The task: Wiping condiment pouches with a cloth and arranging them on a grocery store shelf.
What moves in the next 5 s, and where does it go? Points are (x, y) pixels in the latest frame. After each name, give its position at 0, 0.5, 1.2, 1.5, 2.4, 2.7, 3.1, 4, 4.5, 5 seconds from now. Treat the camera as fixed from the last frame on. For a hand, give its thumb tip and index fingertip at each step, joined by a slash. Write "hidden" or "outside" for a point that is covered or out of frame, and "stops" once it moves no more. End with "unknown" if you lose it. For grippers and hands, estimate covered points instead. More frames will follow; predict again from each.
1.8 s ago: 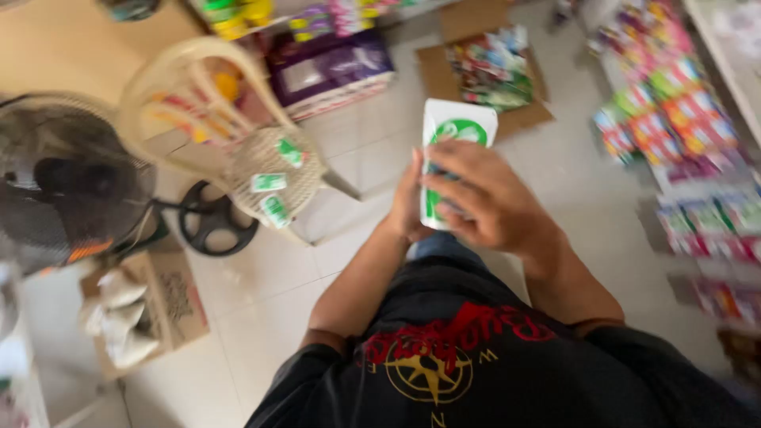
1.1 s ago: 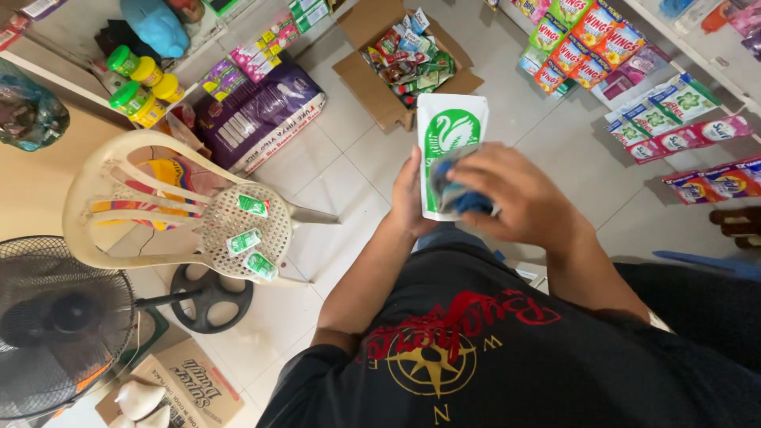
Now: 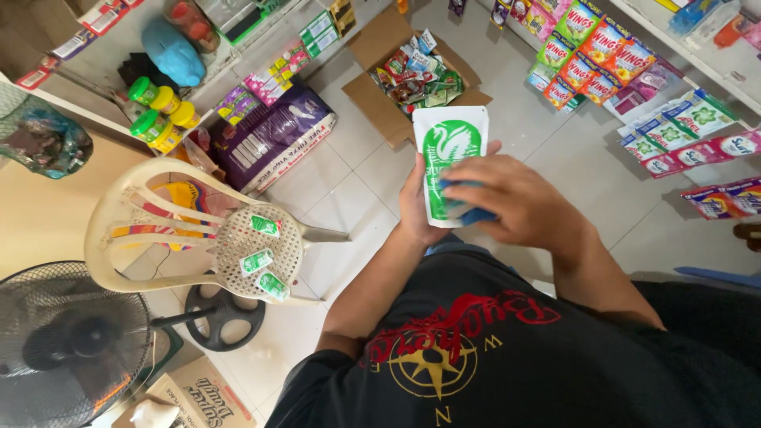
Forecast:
large green and white vinegar pouch: (451, 164) (440, 166) (460, 170) (436, 150) (473, 169) (462, 156) (468, 174) (486, 213) stops
blue and grey cloth: (466, 200) (478, 148) (505, 151) (477, 173) (523, 145) (505, 164) (521, 143) (516, 158) (535, 164) (517, 165)
left hand: (416, 140)/(470, 131) (399, 157)/(442, 144) (422, 158)/(464, 153) (394, 134)/(439, 127) (437, 146)/(481, 155) (421, 137)/(466, 141) (435, 144)/(482, 152) (474, 195)/(512, 205) (469, 203)/(507, 198) (472, 209)/(509, 204)
right hand: (461, 218)/(444, 189) (487, 149)/(477, 131) (498, 151)/(504, 135) (467, 179)/(474, 167) (517, 138)/(525, 136) (494, 160)/(502, 156) (515, 137)/(524, 132) (517, 171)/(510, 145) (537, 179)/(525, 148) (518, 180)/(510, 148)

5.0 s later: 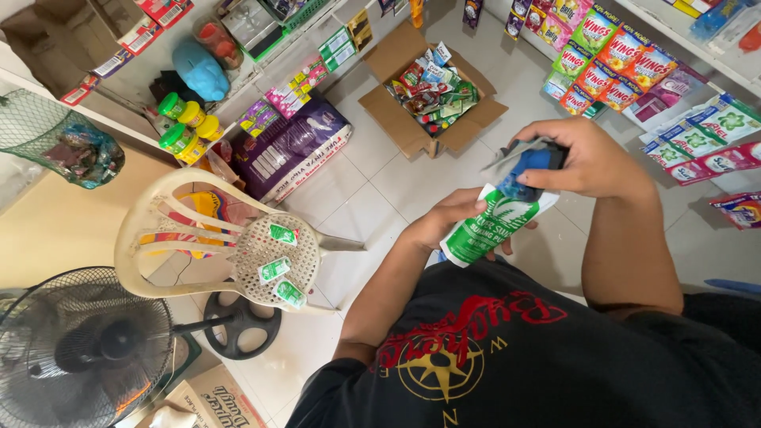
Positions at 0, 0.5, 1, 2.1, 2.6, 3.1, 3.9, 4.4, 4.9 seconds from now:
large green and white vinegar pouch: (492, 216) (478, 209) (455, 186) (458, 169) (456, 162) (439, 132) (449, 127) (474, 142) (442, 142)
blue and grey cloth: (527, 166) (524, 164) (521, 149) (504, 150) (507, 156) (500, 172) (497, 174) (524, 128) (490, 137)
left hand: (482, 210)/(519, 206) (465, 198)/(499, 200) (421, 162)/(474, 153) (459, 175)/(404, 135) (450, 142)/(461, 143) (427, 112)/(437, 107) (430, 99)/(437, 95) (471, 113)/(473, 111) (426, 112)/(433, 115)
right hand: (528, 182)/(519, 150) (523, 179)/(514, 146) (517, 161)/(514, 127) (483, 149)/(499, 122) (485, 156)/(504, 131) (472, 179)/(493, 152) (469, 181)/(487, 160) (504, 127)/(518, 123) (463, 160)/(479, 153)

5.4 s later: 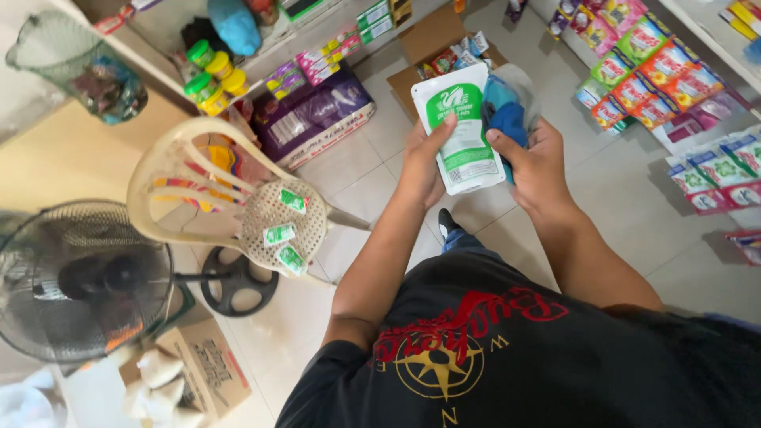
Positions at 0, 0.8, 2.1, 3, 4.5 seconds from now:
large green and white vinegar pouch: (459, 128) (360, 200) (380, 148) outside outside
blue and grey cloth: (508, 114) (394, 233) (429, 183) outside outside
left hand: (451, 118)/(452, 111) (326, 210)/(361, 176) (358, 160)/(369, 145) (311, 19)/outside outside
right hand: (477, 129)/(496, 129) (415, 259)/(391, 243) (402, 171)/(392, 146) outside outside

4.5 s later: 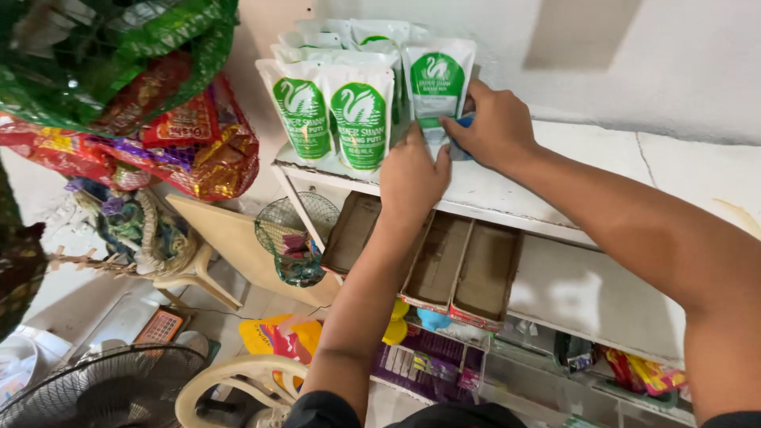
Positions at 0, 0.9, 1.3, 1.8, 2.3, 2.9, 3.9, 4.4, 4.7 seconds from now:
large green and white vinegar pouch: (436, 93) (399, 109) (399, 109) hidden hidden hidden hidden hidden hidden
blue and grey cloth: (464, 121) (456, 131) (474, 222) (431, 314) (360, 388) outside hidden hidden hidden
small green and white vinegar pouch: (257, 422) (257, 422) (257, 422) (257, 422) (257, 422) (257, 422) (257, 422) (296, 397) (309, 401)
left hand: (448, 153)/(413, 128) (430, 316)/(453, 218) (362, 388)/(415, 302) outside outside/(239, 386) outside/(256, 409) outside/(301, 423) (292, 420)/(294, 415) (289, 425)/(283, 407)
right hand: (440, 123)/(466, 110) (438, 122)/(461, 86) (455, 199)/(480, 165) (406, 295)/(432, 266) (340, 384)/(362, 344) outside/(308, 419) (301, 422)/(315, 425) (307, 423)/(313, 417) (297, 426)/(302, 423)

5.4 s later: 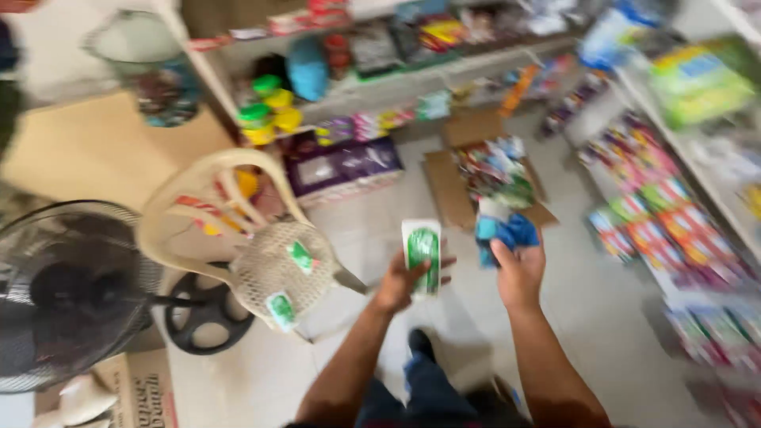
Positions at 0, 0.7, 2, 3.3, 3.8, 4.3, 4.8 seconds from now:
blue and grey cloth: (504, 235) (562, 301) (568, 354) (545, 415) outside outside outside
small green and white vinegar pouch: (421, 256) (541, 305) (578, 346) (540, 342) outside outside outside
left hand: (425, 258)/(424, 237) (503, 264)/(532, 259) (517, 300)/(560, 296) (482, 322)/(513, 304) outside/(371, 411) outside outside
right hand: (490, 237)/(503, 219) (562, 324)/(555, 291) (560, 385)/(558, 371) outside/(522, 393) outside outside outside

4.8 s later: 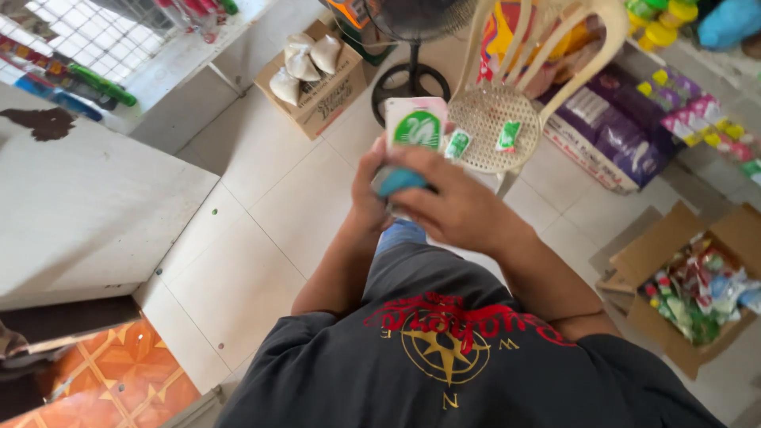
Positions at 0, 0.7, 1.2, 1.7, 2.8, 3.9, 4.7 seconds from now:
blue and grey cloth: (401, 182) (577, 245) (604, 257) (589, 235) (566, 233) (594, 235) (554, 228)
small green and white vinegar pouch: (415, 143) (588, 225) (619, 246) (605, 222) (602, 211) (594, 228) (583, 210)
left hand: (370, 140)/(421, 118) (568, 194)/(592, 218) (620, 210)/(630, 244) (601, 190)/(619, 223) (592, 170)/(638, 211) (597, 185)/(619, 224) (578, 173)/(605, 211)
right hand: (395, 211)/(396, 195) (546, 250)/(568, 236) (587, 257)/(640, 237) (572, 241)/(581, 219) (549, 239)/(585, 224) (589, 244)/(595, 218) (542, 229)/(538, 230)

